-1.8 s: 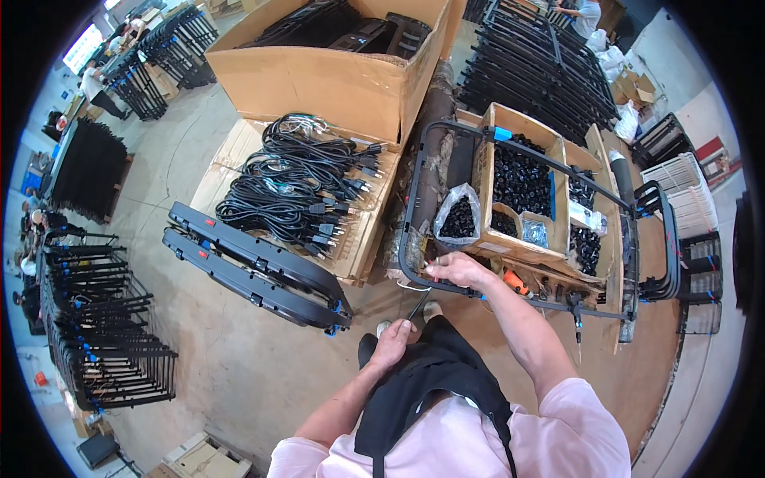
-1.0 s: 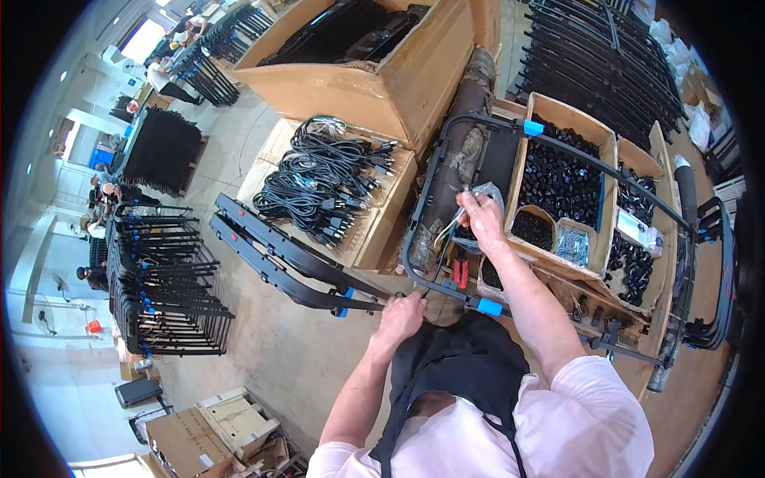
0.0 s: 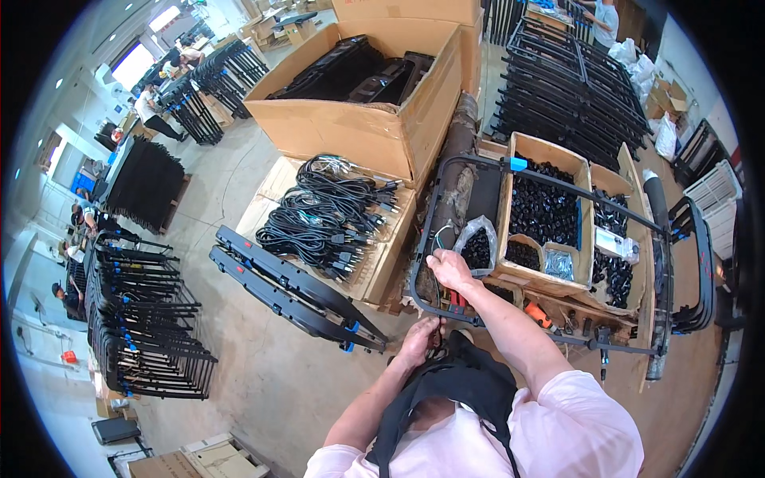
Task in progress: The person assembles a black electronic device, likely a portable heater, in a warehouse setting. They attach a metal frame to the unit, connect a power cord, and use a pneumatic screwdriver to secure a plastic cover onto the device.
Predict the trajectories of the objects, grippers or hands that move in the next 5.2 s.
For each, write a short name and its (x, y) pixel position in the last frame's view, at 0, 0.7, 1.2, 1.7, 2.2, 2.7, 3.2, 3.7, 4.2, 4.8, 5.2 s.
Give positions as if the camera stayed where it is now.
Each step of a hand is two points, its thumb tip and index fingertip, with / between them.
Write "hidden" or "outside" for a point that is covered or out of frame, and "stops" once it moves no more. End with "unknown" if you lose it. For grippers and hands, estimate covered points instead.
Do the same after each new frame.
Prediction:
black power cord: (438, 299) (442, 295) (440, 311) (444, 299) (447, 301) (447, 296) (446, 305) (443, 311) (424, 321) (427, 320) (427, 326)
small black cord clip: hidden hidden hidden (474, 246) (491, 250) (469, 350) (450, 327) hidden hidden (431, 319) (434, 324)
right hand: (429, 258)/(436, 263) (477, 250)/(476, 245) (469, 251)/(474, 243) (476, 245)/(478, 240) (493, 254)/(495, 249) (475, 343)/(472, 344) (451, 313)/(447, 312) (447, 324)/(443, 322) (437, 320)/(432, 313) stops

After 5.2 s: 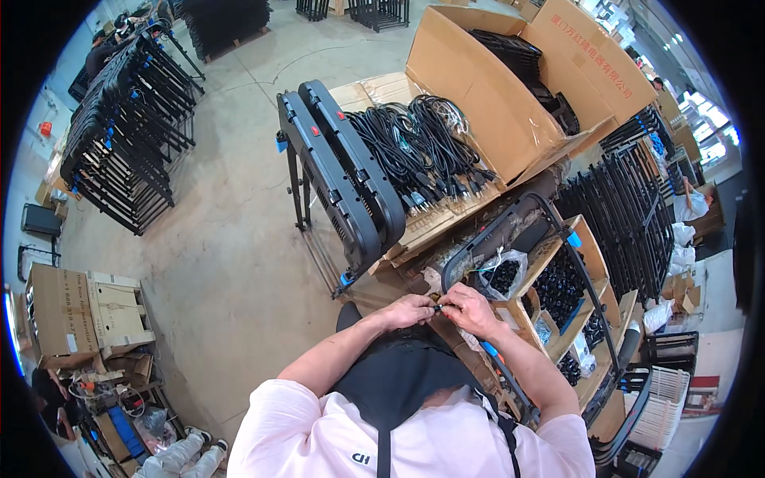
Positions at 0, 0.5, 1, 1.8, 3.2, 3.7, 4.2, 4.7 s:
black power cord: (438, 308) (436, 308) (450, 310) (448, 308) (446, 290) (421, 306) stops
red-handled pliers: (457, 299) (457, 299) (457, 299) (430, 348) (429, 334) (429, 326) stops
left hand: (433, 312)/(433, 316) (433, 310)/(433, 315) (429, 314)/(426, 321) (429, 315)/(428, 323) (437, 299)/(430, 309) (469, 290)/(453, 280) stops
right hand: (447, 311)/(445, 303) (444, 311)/(444, 305) (437, 337)/(447, 325) (415, 355)/(411, 361) (410, 351)/(448, 333) (413, 331)/(442, 320) (404, 326)/(442, 319) (411, 343)/(433, 331)

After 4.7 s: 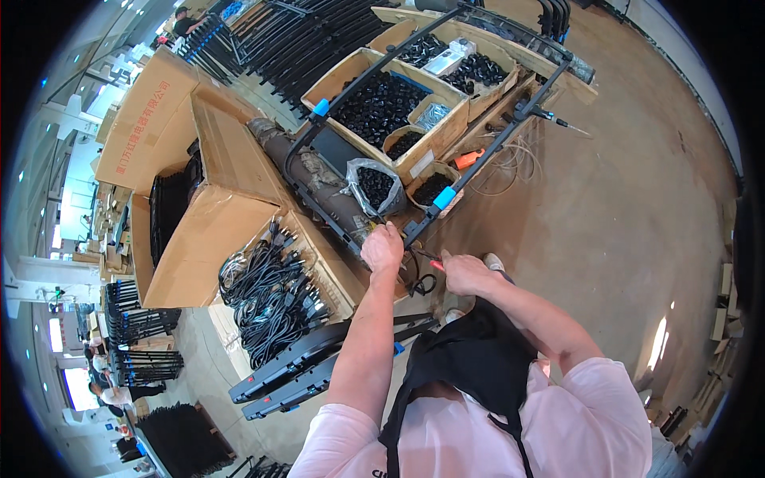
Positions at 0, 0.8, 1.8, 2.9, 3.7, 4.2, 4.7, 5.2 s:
red-handled pliers: (434, 261) (414, 234) stops
black vented plastic cover: hidden hidden (203, 192) (314, 147) (347, 199) (335, 201) (329, 197) (329, 197)
left hand: (391, 223)/(387, 236) (395, 231)/(392, 242) (217, 190)/(219, 196) (329, 173)/(332, 158) (370, 255)/(352, 254) (365, 225)/(355, 221) (441, 207)/(447, 191) (441, 209)/(438, 206)
right hand: (455, 278)/(443, 252) (418, 255)/(419, 253) (502, 198)/(501, 199) (309, 114)/(302, 134) (360, 196)/(356, 190) (375, 135)/(371, 132) (521, 159)/(517, 165) (476, 183)/(473, 188)

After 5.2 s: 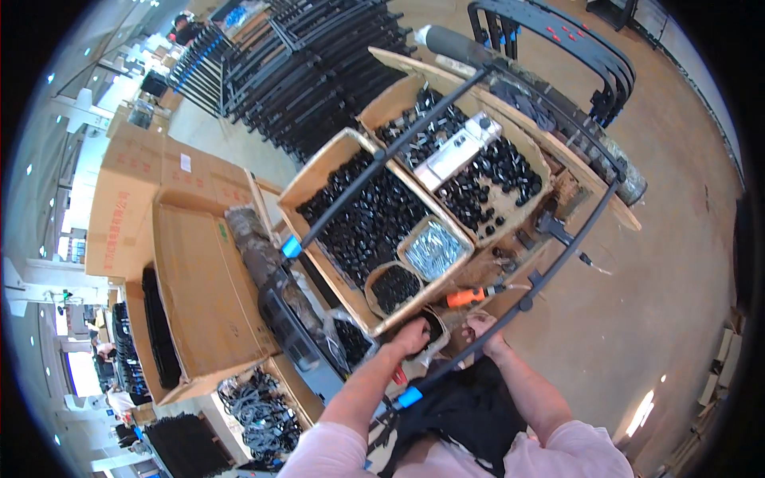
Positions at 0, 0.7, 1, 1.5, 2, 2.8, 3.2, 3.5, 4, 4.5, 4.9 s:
orange pneumatic screwdriver: (467, 296) (488, 280) (511, 302) (535, 333) (477, 348) (397, 365) (355, 381) (314, 393) (280, 395) (272, 395) (264, 380)
handful of black screws: hidden (426, 329) (429, 330) (408, 329) (413, 333) (402, 361) (373, 365) (348, 363) (333, 369) (328, 369) (345, 370)
left hand: (428, 337)/(426, 330) (431, 322)/(435, 326) (429, 318)/(434, 322) (406, 317)/(413, 320) (401, 321)/(409, 316) (384, 356)/(391, 344) (350, 358)/(362, 350) (329, 359)/(340, 354) (313, 363)/(319, 359) (309, 364)/(313, 355) (329, 362)/(333, 355)
right hand: (469, 318)/(466, 318) (475, 282)/(476, 282) (504, 301)/(502, 293) (508, 340)/(511, 319) (460, 350)/(452, 314) (393, 363)/(376, 332) (359, 373)/(338, 343) (326, 382)/(306, 353) (299, 387)/(282, 363) (292, 387)/(276, 364) (278, 375)/(267, 353)

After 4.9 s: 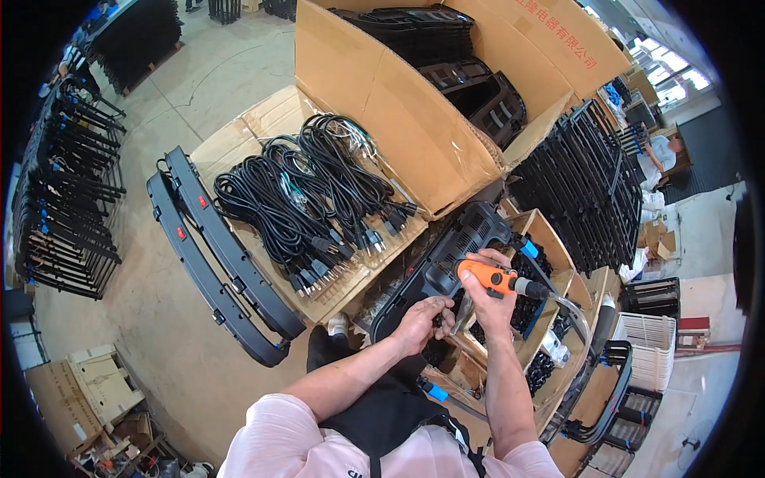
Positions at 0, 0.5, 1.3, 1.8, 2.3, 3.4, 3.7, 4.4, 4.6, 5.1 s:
black vented plastic cover: (440, 265) (440, 265) (440, 265) (440, 265) (440, 265) (430, 282) stops
orange pneumatic screwdriver: (488, 277) (473, 268) (490, 289) (492, 397) (478, 431) (461, 404) (449, 397) (458, 400) (466, 406) (451, 407)
handful of black screws: (439, 320) (441, 325) (445, 324) (426, 370) (413, 404) hidden hidden (396, 387) (397, 388) (390, 380)
left hand: (442, 300)/(452, 305) (443, 303)/(455, 312) (446, 307)/(455, 313) (428, 346)/(436, 354) (416, 383)/(426, 388) (382, 335)/(366, 316) (373, 328)/(363, 312) (402, 376)/(408, 371) (402, 373)/(407, 375) (391, 359)/(399, 365)
right hand: (465, 274)/(482, 254) (450, 267)/(462, 248) (465, 288)/(483, 264) (475, 397)/(494, 374) (460, 432)/(478, 411) (440, 404)/(455, 383) (428, 399)/(438, 381) (436, 402)/(448, 382) (444, 407)/(462, 383) (430, 409)/(444, 387)

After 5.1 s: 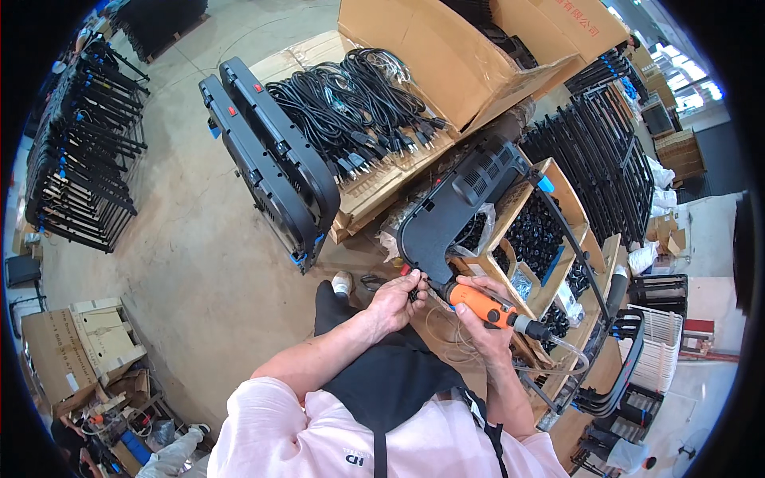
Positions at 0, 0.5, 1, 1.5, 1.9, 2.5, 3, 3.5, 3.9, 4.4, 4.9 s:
orange pneumatic screwdriver: (482, 306) (475, 303) (453, 281) (454, 275) (468, 274) (479, 252) (454, 227) (453, 224) (491, 219) (565, 215) (580, 172)
handful of black screws: (414, 294) (413, 294) (416, 300) (407, 291) (403, 279) (416, 255) (418, 265) (411, 263) (412, 247) (493, 220) (516, 224)
left hand: (415, 270)/(424, 277) (416, 270)/(425, 279) (420, 282)/(428, 288) (409, 271)/(416, 274) (406, 256)/(414, 264) (415, 230)/(427, 238) (422, 245)/(434, 251) (416, 243)/(425, 248) (415, 222)/(424, 230) (493, 198)/(500, 204) (517, 207)/(524, 213)
right hand: (460, 308)/(475, 281) (452, 304)/(466, 277) (431, 282)/(439, 262) (431, 278)/(438, 260) (443, 276)/(455, 249) (454, 253)/(471, 225) (433, 228)/(443, 209) (431, 227)/(440, 209) (465, 223)/(480, 196) (547, 215)/(558, 194) (568, 168)/(573, 159)

